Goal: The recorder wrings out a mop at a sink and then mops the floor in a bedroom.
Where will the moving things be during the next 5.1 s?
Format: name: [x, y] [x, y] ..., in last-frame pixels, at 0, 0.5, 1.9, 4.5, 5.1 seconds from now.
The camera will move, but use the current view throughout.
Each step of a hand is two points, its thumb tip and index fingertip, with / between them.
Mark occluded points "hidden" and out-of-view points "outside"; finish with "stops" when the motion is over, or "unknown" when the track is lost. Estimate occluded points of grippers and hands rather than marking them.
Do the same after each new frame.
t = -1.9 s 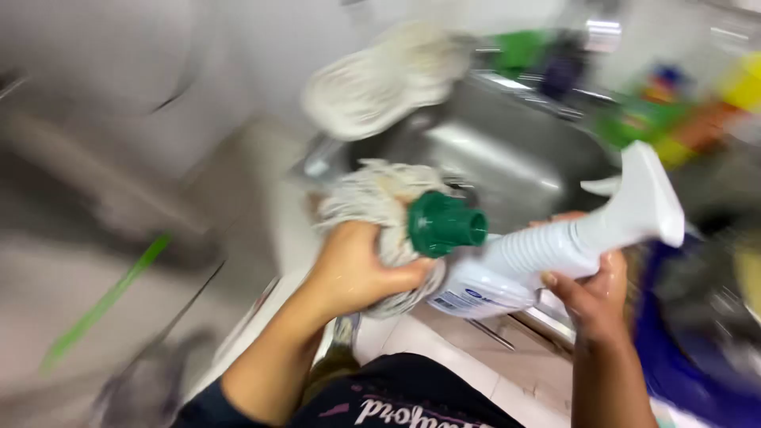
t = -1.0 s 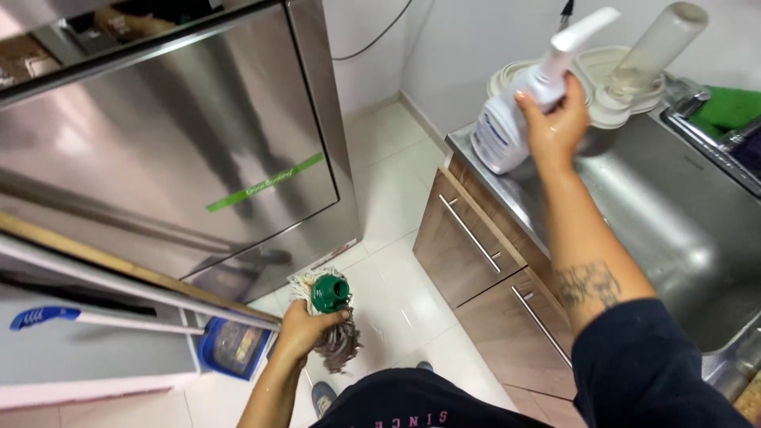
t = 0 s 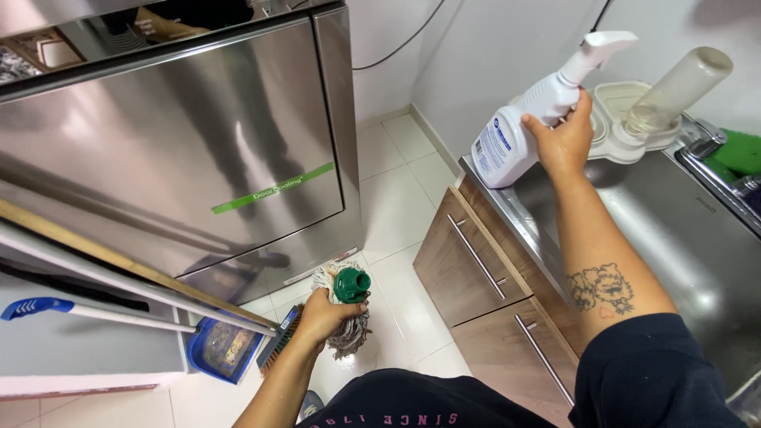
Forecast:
string mop head with green socket: [345, 306] [343, 306] [137, 420] [247, 379] [256, 372]
white spray bottle: [531, 121] [516, 114] hidden [321, 201] [321, 201]
wooden mop handle with pink tip: [131, 266] [131, 266] outside outside outside
left hand: [362, 308]/[355, 291] [358, 309]/[352, 294] [154, 422]/[157, 413] [256, 376]/[254, 372] [265, 366]/[266, 360]
right hand: [520, 117]/[574, 87] [507, 124]/[566, 79] [138, 259]/[141, 244] [151, 135]/[142, 144] [158, 208]/[159, 169]

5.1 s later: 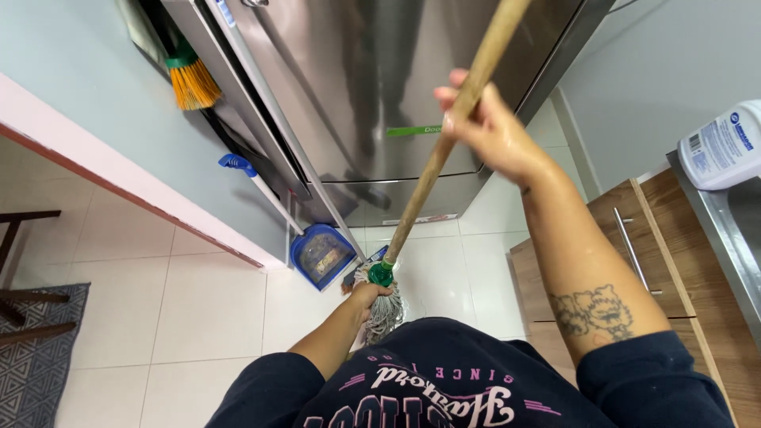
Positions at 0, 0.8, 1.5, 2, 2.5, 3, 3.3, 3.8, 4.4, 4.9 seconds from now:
string mop head with green socket: [380, 294] [386, 295] [396, 289] [424, 277] [442, 289] [393, 344] [288, 396] [58, 393] outside outside
white spray bottle: [725, 145] [725, 145] [725, 145] [725, 145] outside [496, 219] [124, 399] outside outside outside
wooden mop handle with pink tip: [455, 125] [456, 152] [481, 141] [546, 103] [498, 78] [325, 122] [78, 271] outside outside outside
left hand: [391, 291]/[390, 287] [400, 287]/[393, 284] [414, 282]/[399, 268] [468, 242]/[448, 233] [469, 244]/[449, 259] [385, 286]/[383, 297] [257, 353]/[260, 362] [7, 368]/[8, 373] outside outside
right hand: [449, 118]/[452, 83] [438, 178]/[445, 134] [447, 176]/[471, 146] [470, 199]/[495, 177] outside [465, 204]/[472, 163] [227, 323]/[216, 276] outside outside outside

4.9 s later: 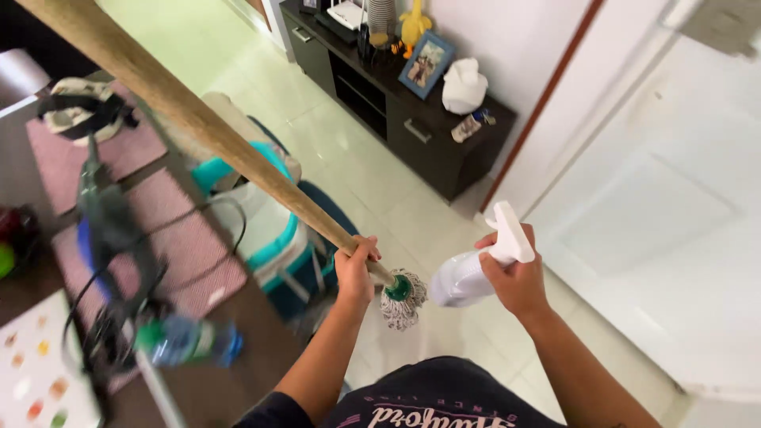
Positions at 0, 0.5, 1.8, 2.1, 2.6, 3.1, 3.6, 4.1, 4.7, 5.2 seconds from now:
string mop head with green socket: [402, 298] [388, 125] outside outside outside outside outside outside outside outside
white spray bottle: [476, 269] [418, 91] outside outside outside outside outside outside outside outside
wooden mop handle with pink tip: [214, 137] [227, 41] outside outside outside outside outside outside outside outside
left hand: [372, 242]/[370, 254] [342, 97]/[344, 104] outside outside outside outside outside outside outside outside
right hand: [480, 256]/[490, 230] [414, 76]/[406, 54] outside outside outside outside outside outside outside outside

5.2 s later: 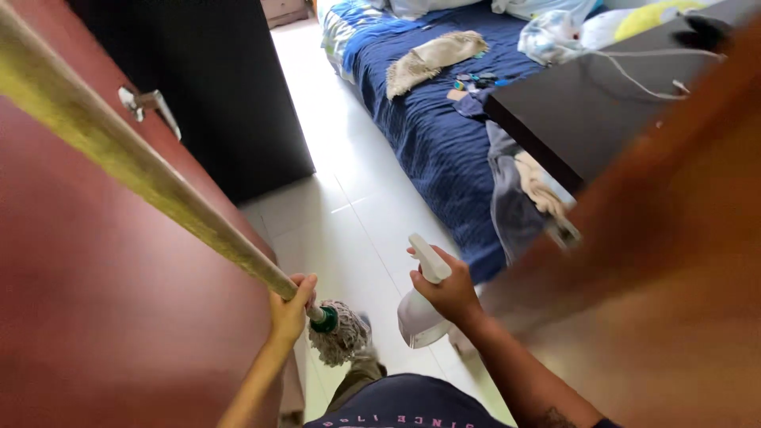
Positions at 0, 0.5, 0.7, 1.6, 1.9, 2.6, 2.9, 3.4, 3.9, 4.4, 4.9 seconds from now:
string mop head with green socket: [337, 332] [315, 152] [324, 111] outside outside outside outside outside outside outside outside
white spray bottle: [423, 303] [363, 107] [358, 63] outside outside outside outside outside outside outside outside
wooden mop handle with pink tip: [160, 184] [262, 21] outside outside outside outside outside outside outside outside outside
left hand: [314, 279]/[306, 302] [314, 112]/[306, 127] [322, 70]/[316, 83] outside outside outside outside outside outside outside outside
right hand: [413, 276]/[411, 252] [353, 92]/[352, 74] [350, 43]/[350, 26] outside outside outside outside outside outside outside outside

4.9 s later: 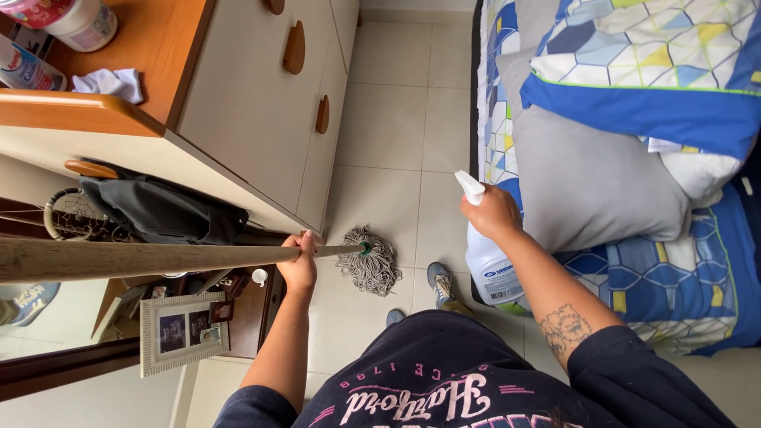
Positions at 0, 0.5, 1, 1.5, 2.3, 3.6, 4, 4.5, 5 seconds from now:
string mop head with green socket: [370, 259] [370, 264] [373, 268] [397, 332] [362, 420] outside outside outside outside
white spray bottle: [490, 250] [523, 318] [515, 275] [505, 252] [366, 305] [469, 265] [556, 296] [679, 342] outside
wooden mop handle with pink tip: [178, 257] [192, 265] [184, 305] outside outside outside outside outside outside
left hand: [310, 231]/[311, 249] [319, 237]/[317, 255] [291, 267]/[293, 289] [310, 405]/outside outside outside outside outside outside
right hand: [463, 204]/[466, 196] [487, 258]/[493, 252] [476, 234]/[477, 225] [444, 248]/[440, 240] [314, 346]/[308, 343] [415, 289]/[408, 281] [498, 305]/[488, 291] [614, 349]/[601, 332] [732, 371]/[708, 357]

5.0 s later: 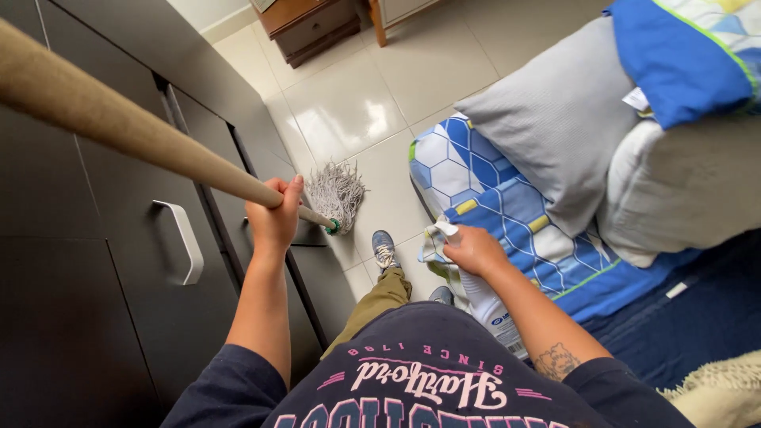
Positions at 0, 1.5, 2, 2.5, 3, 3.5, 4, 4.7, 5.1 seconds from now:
string mop head with green socket: [334, 199] [393, 218] [358, 192] [299, 84] outside outside outside outside outside
white spray bottle: [485, 300] [613, 237] [621, 202] [621, 202] [621, 202] hidden hidden hidden hidden
wooden mop handle with pink tip: [172, 152] [387, 30] [450, 61] outside outside outside outside outside outside
left hand: [300, 177]/[293, 203] [415, 185]/[398, 197] [412, 184]/[401, 196] [409, 93]/[402, 100] outside outside outside outside outside
right hand: [445, 246]/[449, 239] [623, 209]/[641, 203] [567, 141]/[582, 99] outside outside outside outside outside outside

